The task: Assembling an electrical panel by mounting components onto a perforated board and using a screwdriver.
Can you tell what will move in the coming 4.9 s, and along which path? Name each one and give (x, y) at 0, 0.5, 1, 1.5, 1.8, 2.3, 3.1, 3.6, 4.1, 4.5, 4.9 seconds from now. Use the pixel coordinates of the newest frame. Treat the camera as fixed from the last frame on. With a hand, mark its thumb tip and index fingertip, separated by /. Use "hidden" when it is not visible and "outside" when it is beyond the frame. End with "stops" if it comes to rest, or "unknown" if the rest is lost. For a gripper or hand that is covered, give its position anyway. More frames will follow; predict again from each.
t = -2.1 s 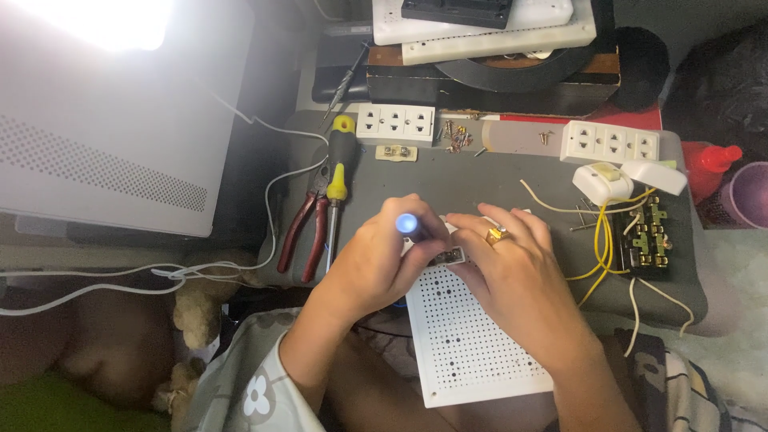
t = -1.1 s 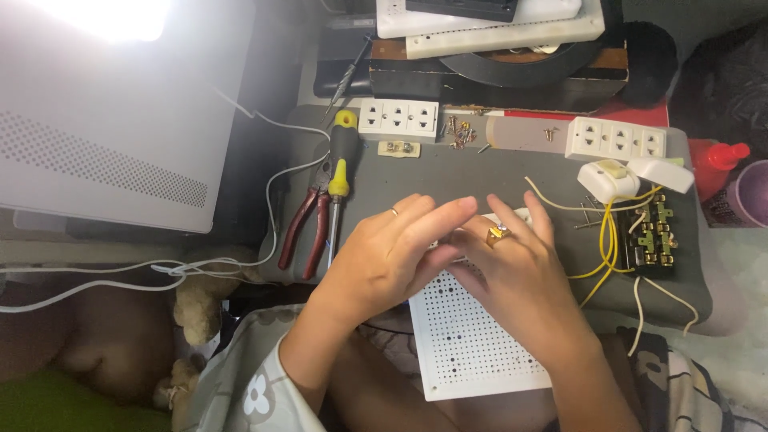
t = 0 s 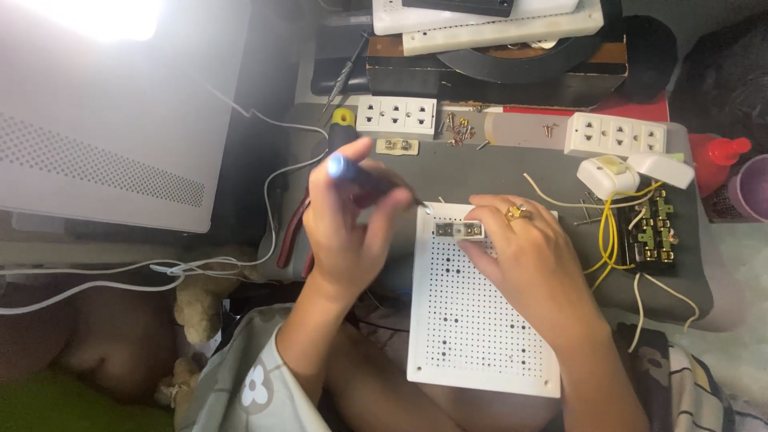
blue-capped screwdriver: (370, 182) (359, 130) (448, 197) (449, 239) (250, 229) (281, 127) (306, 136) (467, 240) (468, 232) (390, 171) (366, 154)
white perforated board: (484, 300) (484, 300) (484, 304) (492, 313) (482, 302) (480, 298) (466, 305) (444, 310) stops
fuse holder base with blue wire: (460, 229) (462, 228) (466, 221) (477, 236) (323, 185) (302, 113) (322, 132) stops
cream fuse holder base: hidden hidden hidden hidden (501, 242) (513, 242) (476, 239) (473, 248) (475, 242) (471, 241) (470, 246)
cream fuse cover: hidden hidden hidden hidden (500, 240) (511, 238) (475, 235) (474, 236) (474, 238) (408, 159) (394, 161)
small silver screw: (428, 210) (419, 195) (410, 182) (402, 170) stops
left hand: (403, 189)/(361, 149) (386, 140)/(366, 143) (454, 238)/(449, 196) (458, 234)/(462, 215) (321, 201)/(317, 187) (287, 140)/(275, 123) (314, 151)/(311, 148) (473, 260)/(445, 242) (477, 250)/(453, 236) (403, 187)/(379, 179) (374, 170)/(351, 158)
right hand: (464, 250)/(473, 224) (464, 248)/(475, 222) (467, 240)/(486, 211) (461, 248)/(476, 223) (465, 255)/(479, 226) (485, 252)/(528, 217) (475, 252)/(480, 227) (477, 262)/(479, 242) (467, 254)/(485, 233) (471, 259)/(481, 244) (472, 262)/(479, 248)

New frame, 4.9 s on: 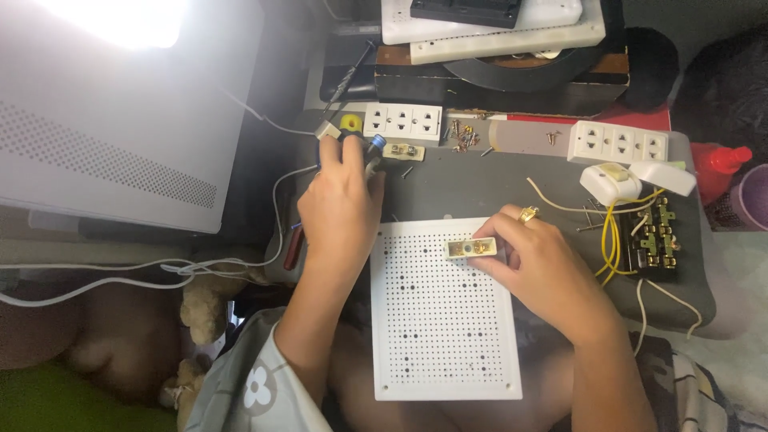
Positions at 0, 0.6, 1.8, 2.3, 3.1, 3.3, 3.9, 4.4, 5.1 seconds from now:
blue-capped screwdriver: (371, 157) (432, 227) hidden (474, 224) (476, 224) (467, 230) (463, 227) (461, 226) (471, 225)
white perforated board: (444, 307) (433, 318) stops
cream fuse cover: (399, 164) (371, 167) stops
left hand: (378, 173)/(356, 161) (456, 244)/(429, 191) (469, 245)/(483, 216) (464, 242)/(479, 221) (461, 245)/(476, 226) (472, 248)/(468, 236) (468, 248)/(465, 239) (467, 248)/(467, 239) (461, 248)/(464, 233)
right hand: (473, 263)/(481, 250) (457, 270)/(467, 257) (456, 259)/(480, 257) (457, 261)/(481, 259) (453, 260)/(476, 255) (456, 261)/(478, 260) (453, 264)/(475, 257) (454, 263)/(481, 261) (454, 263)/(474, 253)

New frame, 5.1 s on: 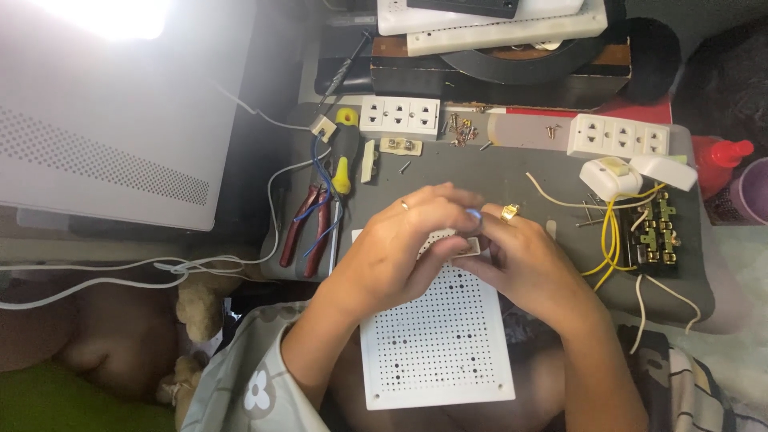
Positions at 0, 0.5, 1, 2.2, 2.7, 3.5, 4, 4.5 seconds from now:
blue-capped screwdriver: (472, 220) (471, 221) (473, 222) (454, 227) (412, 205) (357, 127) (470, 216) (452, 194)
white perforated board: (432, 313) (433, 313) (433, 314) (433, 315) (433, 313) (433, 305) (430, 288) (437, 276)
cream fuse holder base: (463, 247) (464, 247) (464, 248) (463, 249) (456, 249) (464, 243) (472, 231) (462, 210)
small silver screw: hidden hidden hidden hidden (452, 233) (416, 184) (397, 159) (397, 159)
left hand: (462, 243)/(465, 227) (459, 245)/(461, 232) (459, 243)/(467, 233) (463, 255)/(458, 229) (425, 217)/(383, 162) (382, 137)/(365, 130) (463, 255)/(440, 223) (455, 226)/(437, 204)
right hand: (454, 259)/(474, 248) (451, 260)/(460, 241) (452, 258)/(475, 254) (451, 261)/(468, 250) (458, 265)/(466, 249) (470, 261)/(478, 236) (479, 247)/(495, 222) (478, 243)/(500, 187)

